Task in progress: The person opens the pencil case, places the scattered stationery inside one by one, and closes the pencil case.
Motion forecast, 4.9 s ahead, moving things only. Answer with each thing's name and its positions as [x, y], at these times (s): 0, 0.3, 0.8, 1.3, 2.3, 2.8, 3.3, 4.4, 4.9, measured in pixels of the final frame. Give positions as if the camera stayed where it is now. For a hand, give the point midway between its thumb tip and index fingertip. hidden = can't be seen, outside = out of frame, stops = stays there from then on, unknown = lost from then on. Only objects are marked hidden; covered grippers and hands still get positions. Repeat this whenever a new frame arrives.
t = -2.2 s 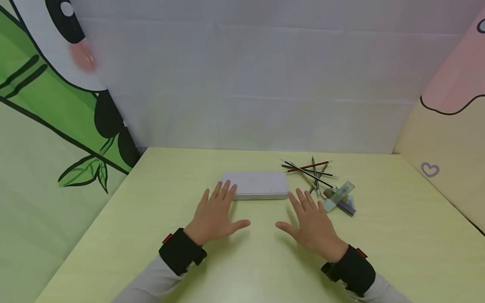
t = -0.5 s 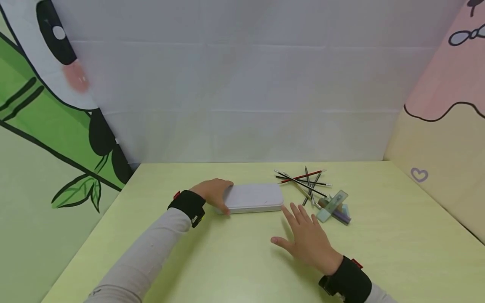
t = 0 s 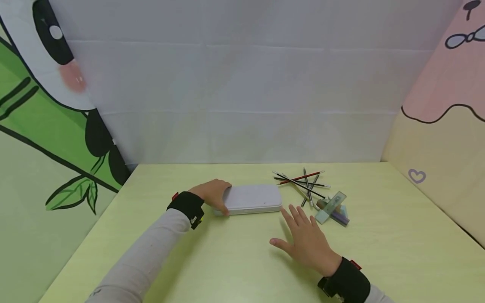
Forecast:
white plastic pencil case: [250, 199] [248, 200] [247, 199] [255, 188] [263, 185] [264, 185] [263, 185] [270, 187] [273, 187]
left hand: [224, 200] [222, 201] [222, 203] [232, 199] [241, 202] [241, 202] [240, 203] [244, 204] [245, 205]
right hand: [269, 223] [270, 222] [274, 214] [279, 200] [283, 178] [284, 172] [284, 167] [288, 159] [284, 162]

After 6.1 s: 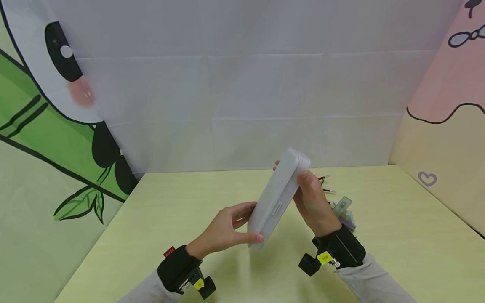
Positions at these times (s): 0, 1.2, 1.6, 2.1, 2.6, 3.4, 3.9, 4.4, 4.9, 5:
left hand: [254, 218] [258, 226] [256, 226] [256, 224] [253, 222] [247, 220] [242, 219] [237, 214] [231, 204] [230, 203]
right hand: [281, 167] [279, 172] [280, 171] [282, 169] [286, 169] [293, 167] [295, 165] [296, 164] stops

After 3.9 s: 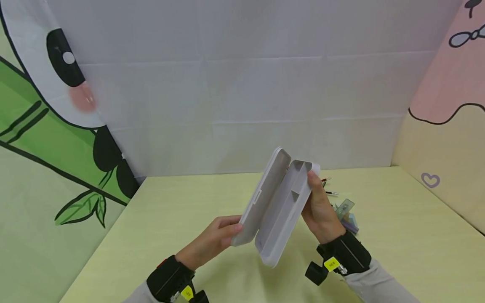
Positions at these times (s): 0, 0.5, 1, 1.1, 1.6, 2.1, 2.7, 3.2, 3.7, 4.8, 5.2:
white plastic pencil case: [278, 208] [275, 206] [272, 205] [272, 206] [273, 206] [273, 207] [272, 207] [277, 198] [275, 195] [267, 212] [269, 223]
left hand: [243, 222] [238, 217] [232, 207] [231, 206] [231, 205] [229, 202] [228, 201] [231, 201] [233, 204] [218, 205] [220, 211]
right hand: [295, 167] [297, 167] [300, 168] [300, 168] [301, 170] [303, 171] [304, 168] [310, 169] [312, 169] [306, 180] [289, 202]

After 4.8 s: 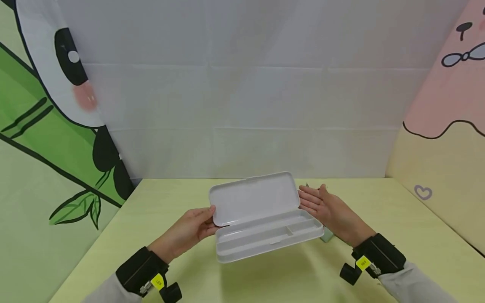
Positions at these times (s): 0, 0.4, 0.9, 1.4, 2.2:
white plastic pencil case: [262, 219] [264, 230] [257, 222] [256, 224] [259, 226]
right hand: [302, 188] [285, 209] [278, 204] [275, 208] [277, 209]

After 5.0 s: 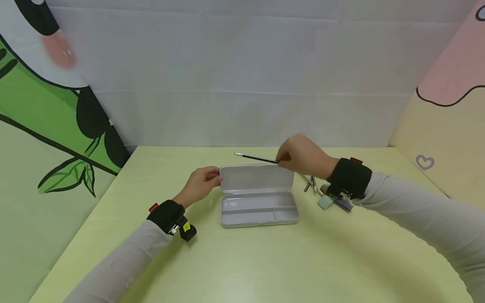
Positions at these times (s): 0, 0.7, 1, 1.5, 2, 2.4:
black pencil with white eraser: [274, 162] [259, 198] [260, 203] [260, 208] hidden hidden
right hand: [271, 165] [255, 198] [256, 203] [255, 206] [258, 192] [281, 153]

